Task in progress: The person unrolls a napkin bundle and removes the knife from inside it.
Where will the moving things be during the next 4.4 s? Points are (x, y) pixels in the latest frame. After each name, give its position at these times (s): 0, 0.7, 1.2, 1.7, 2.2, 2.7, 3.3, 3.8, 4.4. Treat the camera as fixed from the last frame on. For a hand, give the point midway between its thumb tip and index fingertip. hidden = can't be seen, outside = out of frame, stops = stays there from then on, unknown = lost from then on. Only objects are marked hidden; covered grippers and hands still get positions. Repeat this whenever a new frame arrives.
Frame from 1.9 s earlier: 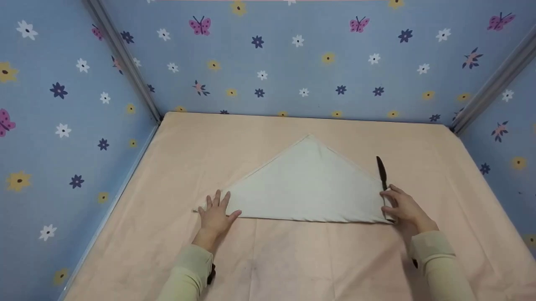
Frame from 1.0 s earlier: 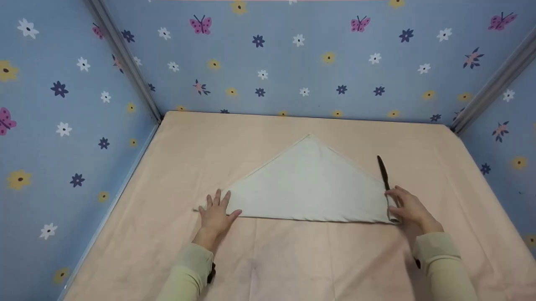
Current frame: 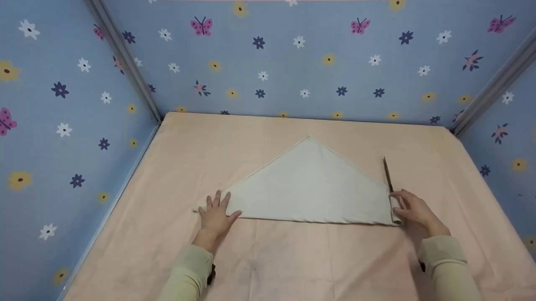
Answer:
dark table knife: (391, 189) (397, 191) (397, 191) (397, 191) (397, 191) (398, 190) (399, 190) (401, 190) (406, 191)
right hand: (386, 198) (393, 199) (392, 196) (385, 198) (385, 200) (388, 200) (392, 201) (397, 201) (405, 201)

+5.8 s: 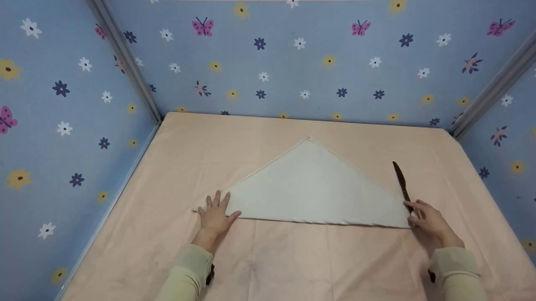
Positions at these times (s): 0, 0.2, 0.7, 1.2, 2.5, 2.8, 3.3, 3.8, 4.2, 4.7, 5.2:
right hand: (400, 206) (402, 206) (407, 206) (409, 205) (411, 208) (413, 207) (422, 205) (431, 207) (436, 205) (432, 198) (422, 194)

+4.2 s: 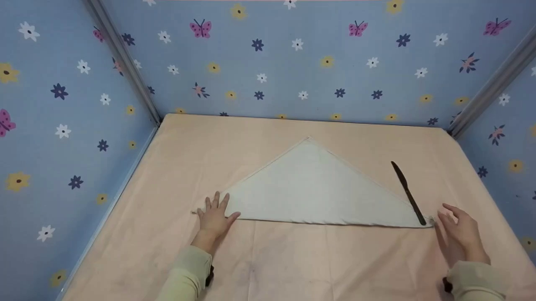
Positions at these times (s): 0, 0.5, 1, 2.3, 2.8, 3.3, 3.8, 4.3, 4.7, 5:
right hand: (435, 204) (431, 197) (421, 193) (413, 201) (410, 207) (409, 209) (410, 210) (411, 208) stops

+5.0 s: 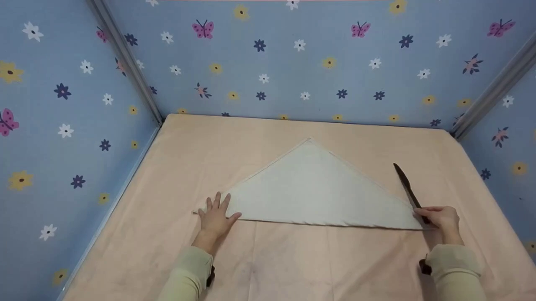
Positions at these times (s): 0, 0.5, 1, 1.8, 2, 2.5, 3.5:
dark table knife: (412, 194) (409, 193) (401, 187) (387, 170) (386, 169) (381, 167) (380, 168)
right hand: (410, 208) (406, 203) (398, 195) (384, 178) (382, 176) (378, 174) (380, 179)

